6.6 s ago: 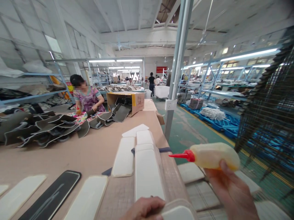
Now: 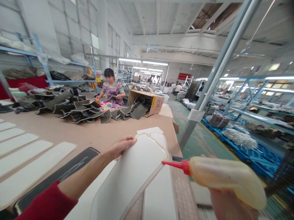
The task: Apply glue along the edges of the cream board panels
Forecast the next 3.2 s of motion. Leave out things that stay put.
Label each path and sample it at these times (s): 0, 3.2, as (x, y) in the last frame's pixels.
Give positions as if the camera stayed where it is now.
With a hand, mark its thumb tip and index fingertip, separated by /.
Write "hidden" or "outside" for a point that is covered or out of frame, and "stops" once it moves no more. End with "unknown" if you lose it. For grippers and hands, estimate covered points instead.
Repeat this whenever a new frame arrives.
left hand: (140, 141)/(135, 143) (136, 133)/(132, 135)

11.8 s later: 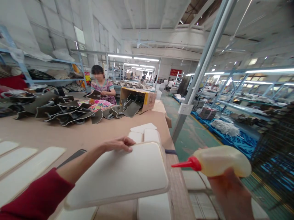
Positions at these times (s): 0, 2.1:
glue squeeze bottle with red nozzle: (220, 162) (217, 175)
cream board panel with rounded corners: (123, 174) (110, 181)
left hand: (134, 153)/(134, 155) (124, 157)/(129, 158)
right hand: (227, 163)/(216, 151) (216, 181)/(212, 158)

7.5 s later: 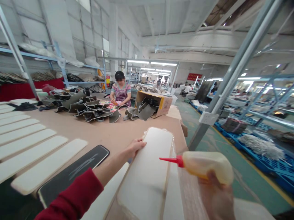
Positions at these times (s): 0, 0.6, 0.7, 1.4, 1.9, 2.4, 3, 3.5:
glue squeeze bottle with red nozzle: hidden (200, 158) (200, 158) (199, 159) (196, 168) (194, 182) (194, 156) (198, 164)
cream board panel with rounded corners: (148, 173) (156, 171) (156, 170) (151, 173) (147, 172) (144, 171) (145, 175) (141, 171)
left hand: (149, 145)/(148, 143) (151, 147)/(151, 145) (151, 146)/(151, 146) (149, 151)/(150, 143) (145, 149)/(146, 141) (143, 147)/(144, 140) (144, 150)/(144, 142) (141, 148)/(142, 142)

